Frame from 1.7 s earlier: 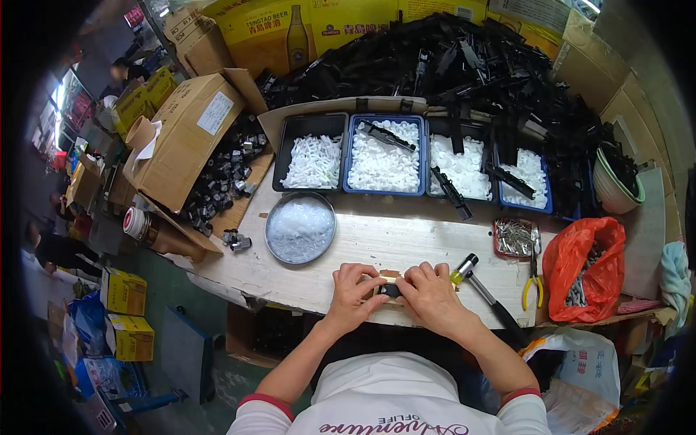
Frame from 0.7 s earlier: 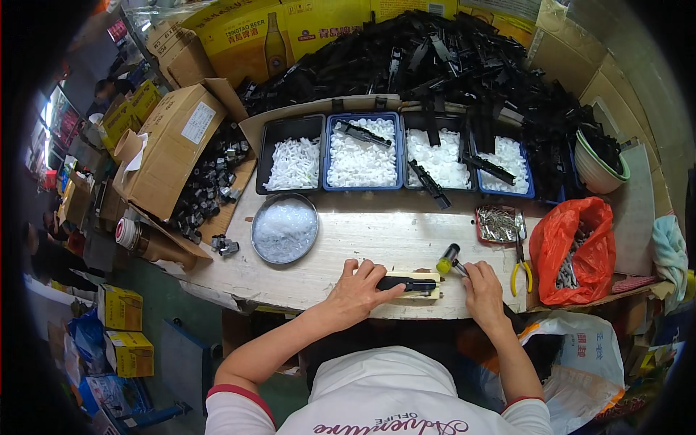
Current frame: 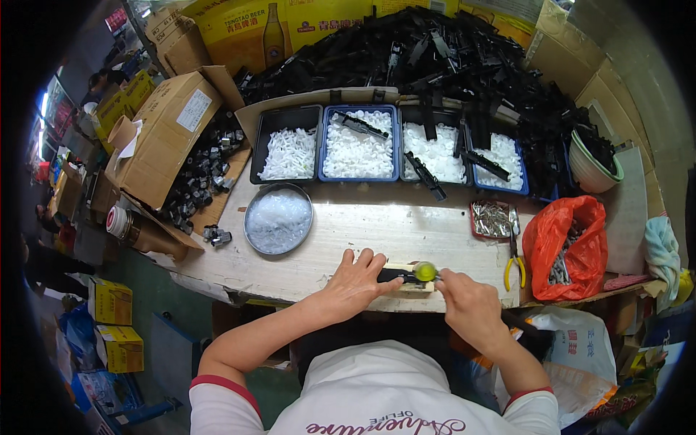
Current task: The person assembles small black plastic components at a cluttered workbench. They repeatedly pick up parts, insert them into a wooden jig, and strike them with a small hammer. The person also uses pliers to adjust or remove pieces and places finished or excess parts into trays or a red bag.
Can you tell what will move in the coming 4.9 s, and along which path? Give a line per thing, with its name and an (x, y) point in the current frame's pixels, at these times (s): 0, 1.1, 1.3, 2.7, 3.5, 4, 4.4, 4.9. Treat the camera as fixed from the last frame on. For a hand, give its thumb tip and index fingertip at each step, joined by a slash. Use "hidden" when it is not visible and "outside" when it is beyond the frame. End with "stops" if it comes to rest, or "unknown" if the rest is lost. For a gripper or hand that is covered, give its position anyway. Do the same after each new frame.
small hammer with yellow face and black handle: (437, 279) (415, 270) (422, 269) (469, 272) stops
yellow-handled pliers: (514, 259) (514, 259) (514, 259) (498, 268) (400, 302) (380, 301) (515, 257) (511, 257)
black plastic assembly: (398, 276) (386, 275) (386, 275) (368, 280) (351, 315) (285, 348) hidden hidden
small silver and black end cap: hidden hidden hidden hidden hidden hidden (213, 234) (230, 251)
left hand: (367, 283)/(401, 280) (361, 287)/(347, 249) (354, 291)/(338, 250) (373, 261)/(377, 248) (370, 294)/(374, 294) (304, 323)/(312, 323) (231, 240)/(221, 234) (241, 258)/(239, 247)
right hand: (438, 288)/(446, 282) (394, 258)/(401, 255) (396, 262)/(401, 260) (487, 272)/(493, 269) (399, 318)/(412, 312) (382, 313)/(391, 303) (507, 261)/(515, 262) (442, 204)/(446, 190)

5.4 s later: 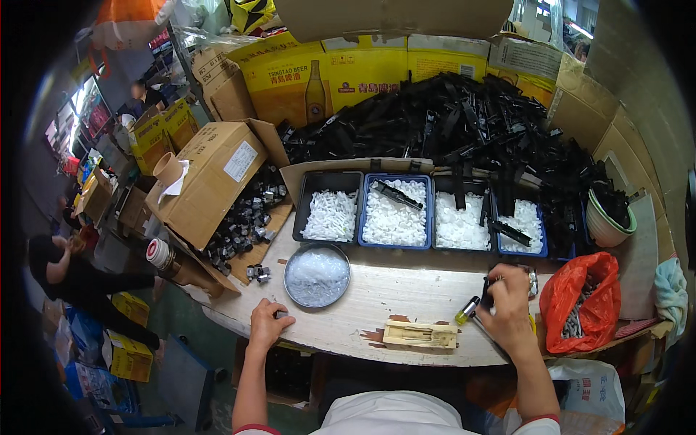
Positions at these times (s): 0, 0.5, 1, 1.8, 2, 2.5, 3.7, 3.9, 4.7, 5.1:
long black plastic housing: (489, 291) (423, 335) (424, 334) (428, 333) (431, 333) (431, 333) (431, 333) (431, 333) (412, 335) (422, 335)
small silver and black end cap: (281, 314) (313, 330) (382, 330) (397, 331) stops
small white plastic gear: hidden hidden hidden hidden hidden hidden (419, 312) (418, 315) (402, 331) hidden
left hand: (287, 321)/(283, 313) (309, 328)/(311, 321) (375, 329)/(377, 324) (393, 328)/(389, 325) (398, 294)/(391, 293) (393, 220)/(387, 216) (414, 310)/(418, 306) (413, 319)/(418, 309) (399, 333)/(406, 320) (411, 325)/(411, 314)
right hand: (479, 304)/(484, 292) (401, 357)/(398, 335) (390, 352)/(392, 323) (432, 329)/(432, 319) (475, 307)/(476, 301) (504, 284)/(505, 280) (427, 312)/(427, 309) (428, 313)/(428, 308) (415, 333)/(412, 330) (479, 302)/(479, 297)

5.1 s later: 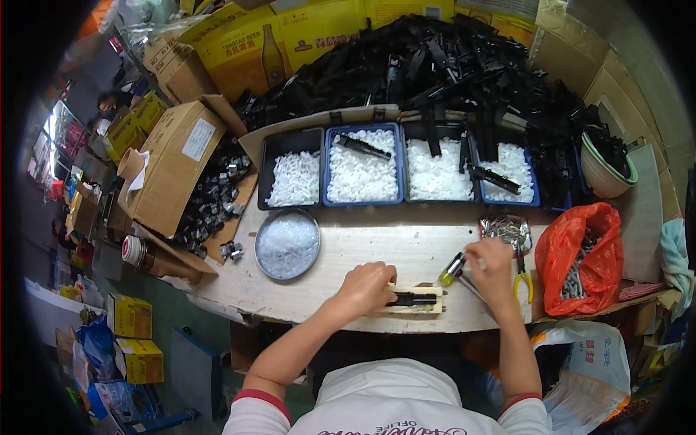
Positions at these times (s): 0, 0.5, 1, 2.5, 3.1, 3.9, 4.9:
small white plastic gear: hidden hidden (429, 249) (395, 297) (397, 298) hidden hidden
left hand: (393, 289)/(392, 276) (428, 182)/(429, 180) (424, 243)/(428, 239) (384, 299)/(394, 296) (394, 308)/(395, 292) (502, 207)/(494, 198) (443, 253)/(450, 241)
right hand: (466, 259)/(466, 254) (502, 236)/(499, 234) (473, 247)/(470, 245) (407, 303)/(408, 299) (409, 304)/(406, 299) (499, 242)/(501, 237) (485, 253)/(486, 251)

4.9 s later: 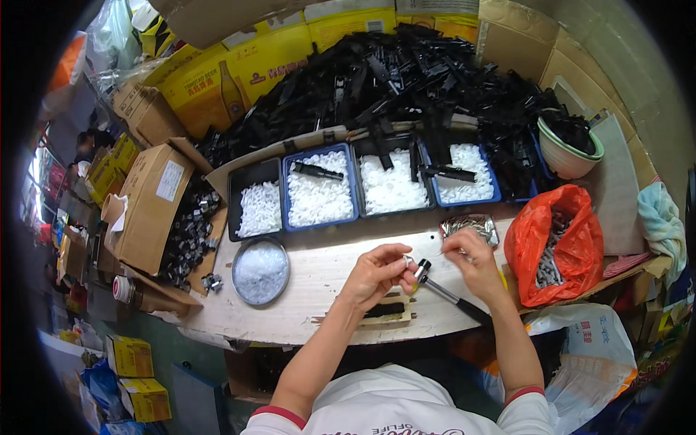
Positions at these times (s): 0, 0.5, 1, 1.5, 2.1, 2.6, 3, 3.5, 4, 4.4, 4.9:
small white plastic gear: (410, 261) (384, 290) (380, 299) (376, 304) hidden hidden hidden hidden hidden hidden hidden
thin metal pin: (448, 251) (390, 284) (385, 297) (379, 303) hidden hidden hidden hidden hidden hidden hidden
left hand: (402, 261)/(408, 249) (378, 292)/(381, 283) (375, 302)/(376, 288) (368, 309)/(370, 301) (368, 317)/(366, 313) (372, 316)/(370, 306) (375, 317)/(374, 308) (283, 217)/(282, 212) (269, 206)/(272, 202) (280, 211)/(275, 205) (259, 202)/(261, 201)
right hand: (446, 256)/(447, 254) (395, 283)/(396, 282) (390, 295)/(387, 293) (387, 310)/(386, 305) (385, 314)/(379, 311) (457, 264)/(457, 260) (550, 249)/(556, 235) (549, 250)/(550, 239) (560, 236)/(559, 236) (554, 245)/(554, 241) (553, 246)/(554, 244)

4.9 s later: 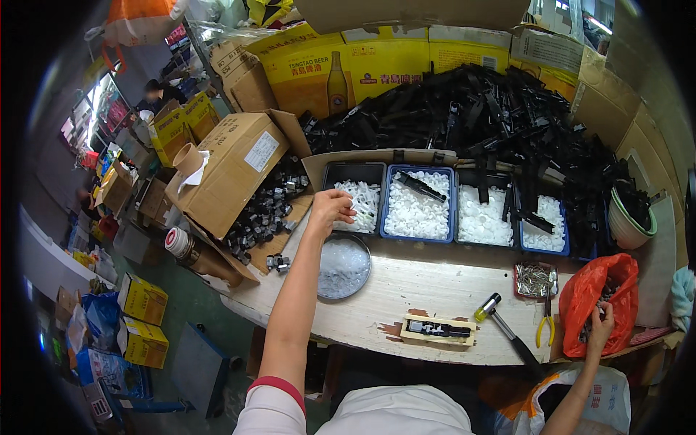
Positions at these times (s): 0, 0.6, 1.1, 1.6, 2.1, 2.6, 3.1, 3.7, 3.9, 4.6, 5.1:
white plastic rod: (350, 207) (351, 264) (349, 280) (412, 311) (427, 323) (439, 329) hidden hidden hidden hidden hidden
grey metal spring: (601, 309) (602, 299) (519, 314) (432, 316) (451, 328) (456, 334) stops
left hand: (352, 199)/(353, 199) (355, 271)/(356, 266) (358, 282)/(356, 278) (406, 314)/(406, 308) (426, 331)/(429, 318) (434, 335)/(437, 319) (434, 336)/(437, 318) (434, 335)/(435, 328) stops
right hand: (596, 307)/(598, 306) (599, 302)/(603, 299) (515, 321)/(522, 311) (439, 326)/(440, 315) (458, 336)/(460, 325) (467, 341)/(468, 332) stops

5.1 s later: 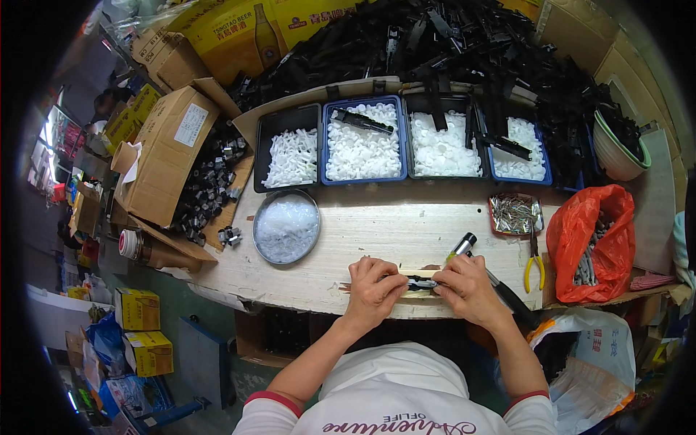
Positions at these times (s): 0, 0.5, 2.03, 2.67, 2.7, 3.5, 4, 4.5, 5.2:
small hammer with yellow face and black handle: (493, 279) (493, 279) (493, 279) (493, 279) (492, 280) (466, 288) (455, 294) (441, 285) (447, 278)
long black plastic cover: (469, 128) (469, 128) (437, 233) (392, 279) (392, 279) (413, 282) (414, 281) (404, 281) (403, 282)
left hand: (404, 289)/(404, 282) (401, 291)/(407, 286) (398, 293)/(398, 278) (377, 293)/(373, 270) (378, 293)/(374, 270) (376, 291)/(410, 281) (378, 293)/(412, 283) (380, 287)/(391, 257) (375, 297)/(365, 261)
right hand: (438, 292)/(437, 281) (449, 290)/(438, 283) (432, 244)/(438, 226) (393, 290)/(396, 273) (393, 290)/(396, 273) (466, 294)/(467, 278) (451, 302)/(459, 294) (431, 282)/(435, 273) (423, 271)/(427, 264)

